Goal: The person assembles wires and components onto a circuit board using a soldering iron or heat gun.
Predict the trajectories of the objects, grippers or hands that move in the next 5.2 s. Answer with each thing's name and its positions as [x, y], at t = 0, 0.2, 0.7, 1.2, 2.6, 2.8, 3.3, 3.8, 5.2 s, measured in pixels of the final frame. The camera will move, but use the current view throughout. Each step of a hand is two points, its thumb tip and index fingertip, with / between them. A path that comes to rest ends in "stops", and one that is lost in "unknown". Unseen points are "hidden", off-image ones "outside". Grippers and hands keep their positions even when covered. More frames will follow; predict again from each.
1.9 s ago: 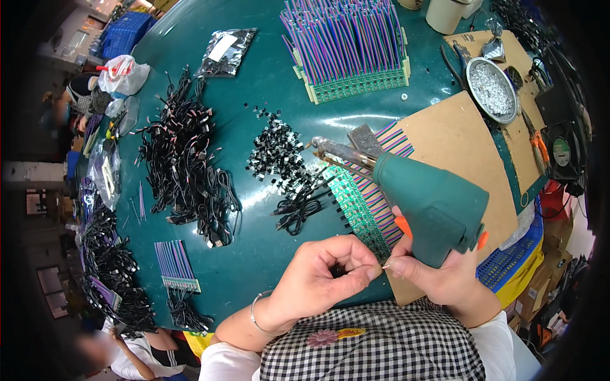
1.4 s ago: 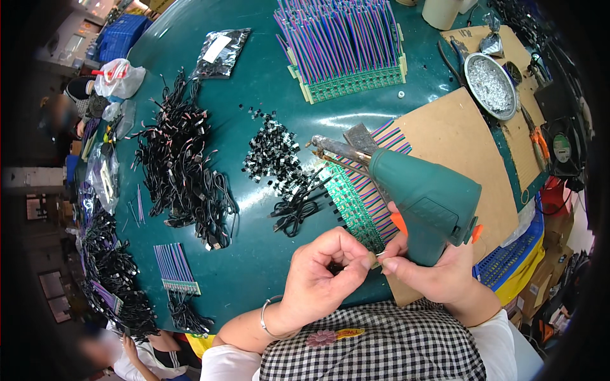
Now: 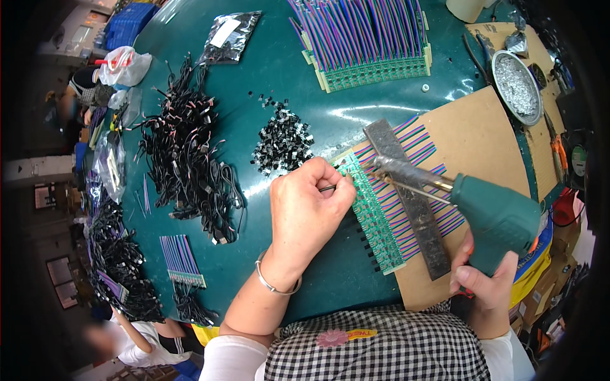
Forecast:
green soldering gun: [493, 211] [503, 208] [501, 220] [485, 224] [526, 201] [519, 205] [517, 208] [514, 211] [461, 197]
coiled black USB cable: [327, 189] [326, 188] [325, 197] [329, 195] [306, 223] stops
coiled black USB cable: [230, 185] [230, 185] [230, 185] [230, 185] [230, 185] [230, 186] [246, 195] [225, 243] [388, 274]
coiled black USB cable: hidden hidden hidden hidden hidden [227, 178] [255, 182] [253, 208] [334, 254]
left hand: [342, 179]/[334, 188] [341, 178]/[333, 187] [344, 187]/[339, 190] [347, 184]/[338, 191] [244, 213]/[238, 206] [226, 185]/[210, 185] [250, 206]/[234, 196] [243, 239]/[235, 225] [382, 276]/[384, 272]
right hand: [454, 276]/[463, 237] [467, 271]/[481, 215] [467, 276]/[480, 227] [453, 278]/[464, 239] [492, 265]/[503, 209] [486, 267]/[498, 207] [479, 273]/[492, 211] [472, 278]/[490, 214] [414, 265]/[421, 240]

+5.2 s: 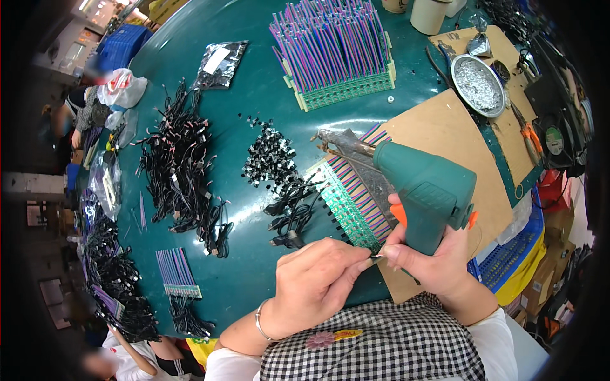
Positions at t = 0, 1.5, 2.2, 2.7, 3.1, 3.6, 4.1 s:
green soldering gun: [424, 183] [467, 211] [453, 213] [468, 201] [465, 213] [455, 216] [471, 206]
coiled black USB cable: [367, 258] [311, 198] stops
left hand: [363, 262]/[363, 256] [324, 194]/[318, 199] stops
right hand: [390, 248]/[393, 225] [442, 270]/[451, 222] [433, 267]/[435, 236] [446, 256]/[451, 215] [443, 267]/[450, 223] [436, 268]/[439, 236] [447, 261]/[456, 214]

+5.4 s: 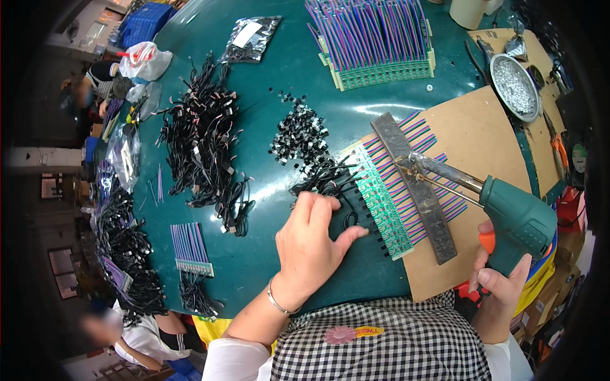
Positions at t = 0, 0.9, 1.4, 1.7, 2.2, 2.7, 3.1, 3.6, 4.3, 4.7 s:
green soldering gun: [517, 214] [505, 211] [442, 221] [496, 186] [449, 200] [451, 196] [441, 223] [502, 216] [484, 225] [503, 217]
coiled black USB cable: [338, 225] [339, 266] [366, 278] [347, 272] [359, 270] [359, 265] [362, 260] [339, 190] stops
left hand: [357, 225]/[340, 214] [352, 262]/[346, 262] [388, 282]/[383, 278] [383, 271]/[380, 270] [389, 266]/[384, 270] [390, 257]/[388, 258] [392, 254]/[386, 256] [358, 184]/[352, 189] stops
right hand: [482, 271]/[499, 215] [465, 272]/[480, 217] [404, 273]/[410, 252] [436, 248]/[455, 195] [414, 262]/[419, 254] [412, 259]/[418, 243] [405, 269]/[418, 235] [466, 274]/[481, 219] [458, 272]/[464, 246] [471, 270]/[485, 223]

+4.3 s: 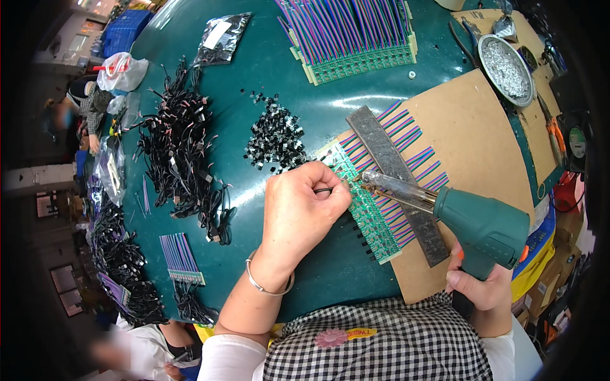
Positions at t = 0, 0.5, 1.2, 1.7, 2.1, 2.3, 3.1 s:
green soldering gun: [479, 224] [499, 214] [486, 230] [498, 221] [502, 220] [507, 218] [516, 208]
coiled black USB cable: [323, 190] [323, 190] [324, 193] [325, 192] [326, 192] [328, 192] [308, 228]
coiled black USB cable: [225, 226] [225, 226] [225, 226] [225, 226] [225, 226] [225, 226] [224, 208]
right hand: [451, 275]/[458, 247] [465, 273]/[480, 220] [455, 287]/[466, 243] [460, 278]/[470, 232] [465, 279]/[478, 223] [469, 279]/[484, 220] [481, 271]/[493, 211]

